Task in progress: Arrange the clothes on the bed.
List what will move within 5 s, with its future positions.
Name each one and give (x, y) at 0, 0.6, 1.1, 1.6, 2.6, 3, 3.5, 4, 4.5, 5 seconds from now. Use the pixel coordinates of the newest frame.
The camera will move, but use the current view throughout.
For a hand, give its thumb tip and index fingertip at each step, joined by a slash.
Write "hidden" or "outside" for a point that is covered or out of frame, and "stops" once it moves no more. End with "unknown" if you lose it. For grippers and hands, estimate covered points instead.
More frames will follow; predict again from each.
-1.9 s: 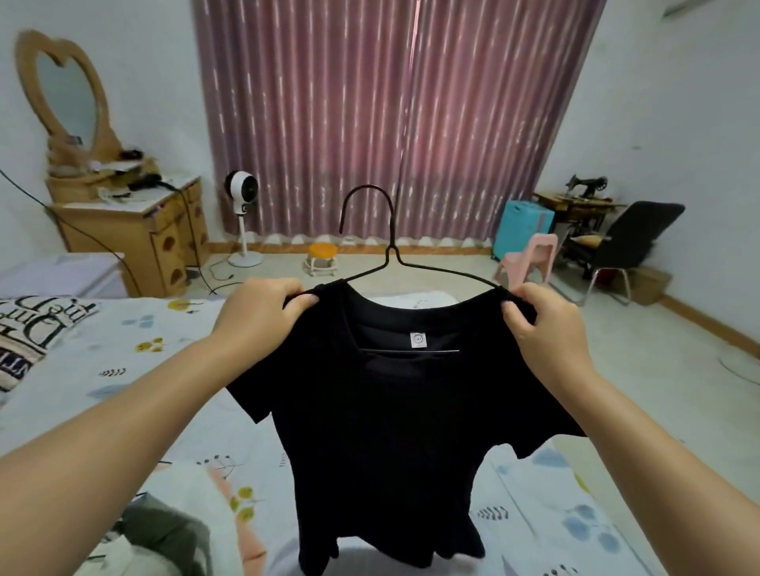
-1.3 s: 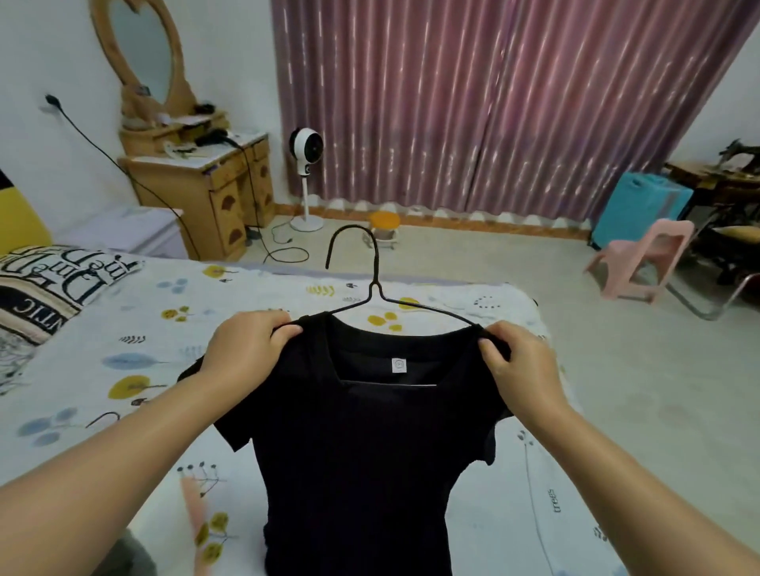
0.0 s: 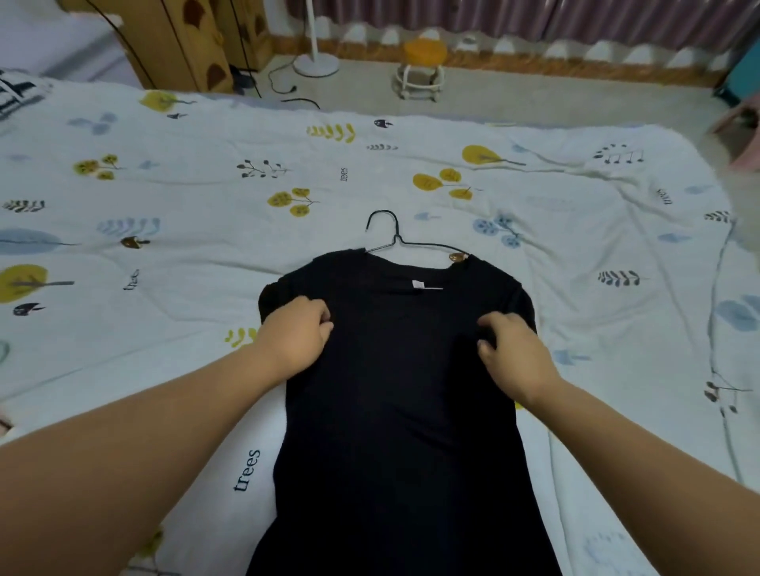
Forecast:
left hand: (331, 317)/(327, 311) (176, 527)/(192, 487) unknown
right hand: (480, 336)/(478, 316) (446, 515)/(412, 487) unknown

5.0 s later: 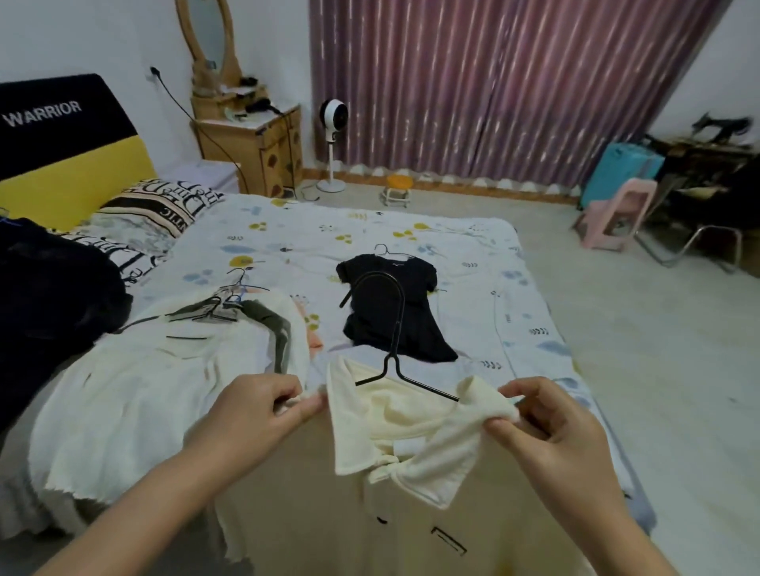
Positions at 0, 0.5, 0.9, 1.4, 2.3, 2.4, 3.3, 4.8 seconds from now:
cream polo shirt on hanger: (392, 523) (425, 451) (403, 411) (391, 438) (453, 426) stops
left hand: (325, 397)/(274, 416) (385, 348)/(363, 361) (383, 305)/(371, 315) (384, 323)/(372, 329) (375, 359)/(371, 360) (376, 350)/(372, 347) (278, 340)/(262, 327) (117, 318)/(116, 315)
right hand: (483, 425)/(490, 400) (494, 366)/(500, 355) (459, 315)/(460, 307) (440, 353)/(441, 338) (421, 361)/(423, 366) (413, 351)/(417, 355) (361, 334)/(363, 324) (206, 311)/(218, 304)

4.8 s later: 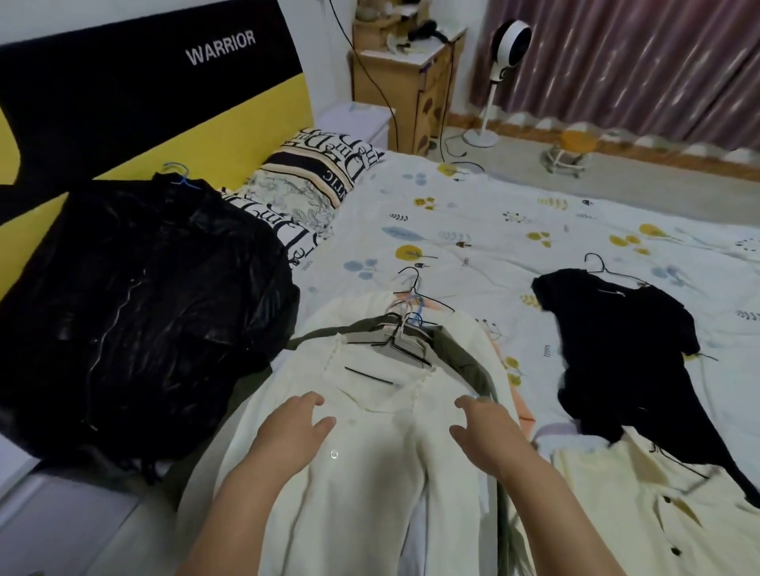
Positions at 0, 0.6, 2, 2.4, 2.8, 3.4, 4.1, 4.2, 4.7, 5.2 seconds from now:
cream long-sleeved cardigan on hanger: (362, 463) (362, 463) (323, 485) outside outside outside hidden hidden outside outside
left hand: (331, 409)/(323, 390) (336, 351)/(333, 327) (297, 335)/(284, 342) (258, 449)/(227, 453) (175, 574)/(224, 509) outside unknown
right hand: (451, 420)/(455, 395) (426, 375)/(438, 355) (453, 421)/(460, 410) (514, 573)/outside outside unknown

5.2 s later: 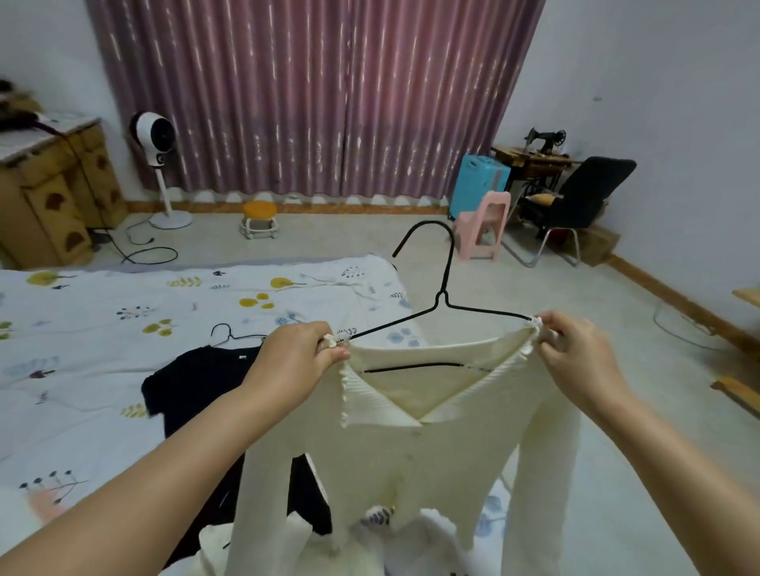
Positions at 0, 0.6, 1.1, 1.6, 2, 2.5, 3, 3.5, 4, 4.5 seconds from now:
cream long-sleeved cardigan on hanger: (410, 451) (380, 393) (376, 422) stops
left hand: (348, 342)/(313, 354) (339, 313)/(331, 320) (346, 366)/(337, 354) (299, 415)/(294, 405) outside/(123, 555) outside outside outside outside outside
right hand: (544, 339)/(530, 330) (445, 311)/(442, 311) (408, 369)/(398, 360) (372, 393)/(360, 383) (224, 524)/(213, 499) outside outside outside outside outside

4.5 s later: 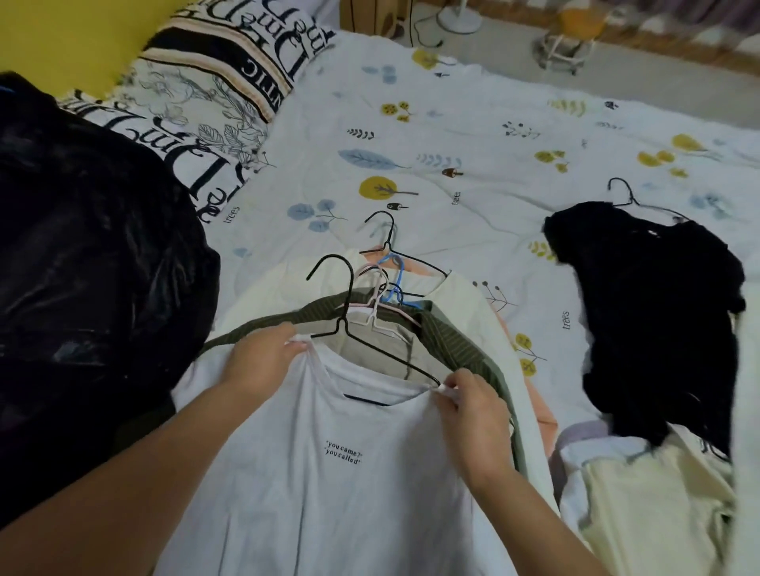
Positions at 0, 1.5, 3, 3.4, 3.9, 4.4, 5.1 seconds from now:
white T-shirt on hanger: (338, 487) outside (657, 339) stops
grey blazer on hanger: (374, 350) (374, 350) (374, 350) (374, 350) (374, 350) (374, 350) (328, 547)

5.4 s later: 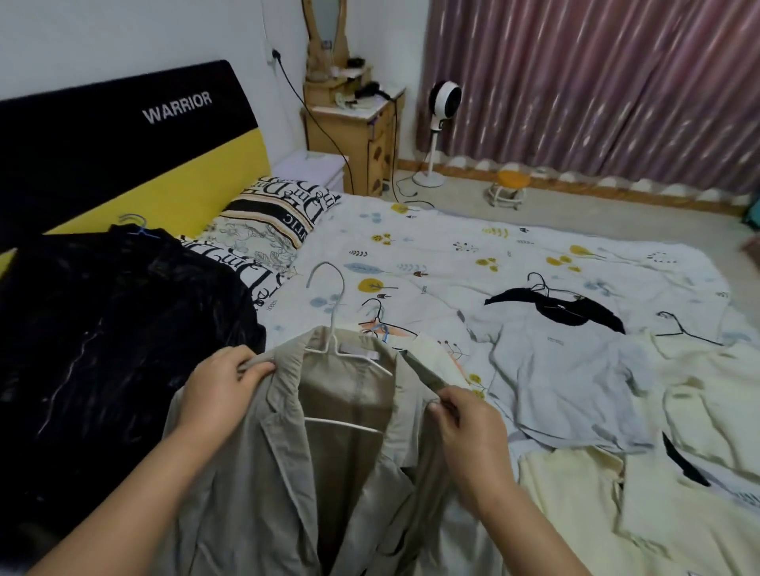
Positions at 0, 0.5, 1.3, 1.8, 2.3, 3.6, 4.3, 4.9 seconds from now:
grey blazer on hanger: (332, 499) outside hidden hidden hidden outside outside outside
left hand: (267, 359)/(258, 373) (141, 481)/(115, 534) unknown
right hand: (431, 402)/(433, 411) outside/(513, 559) unknown

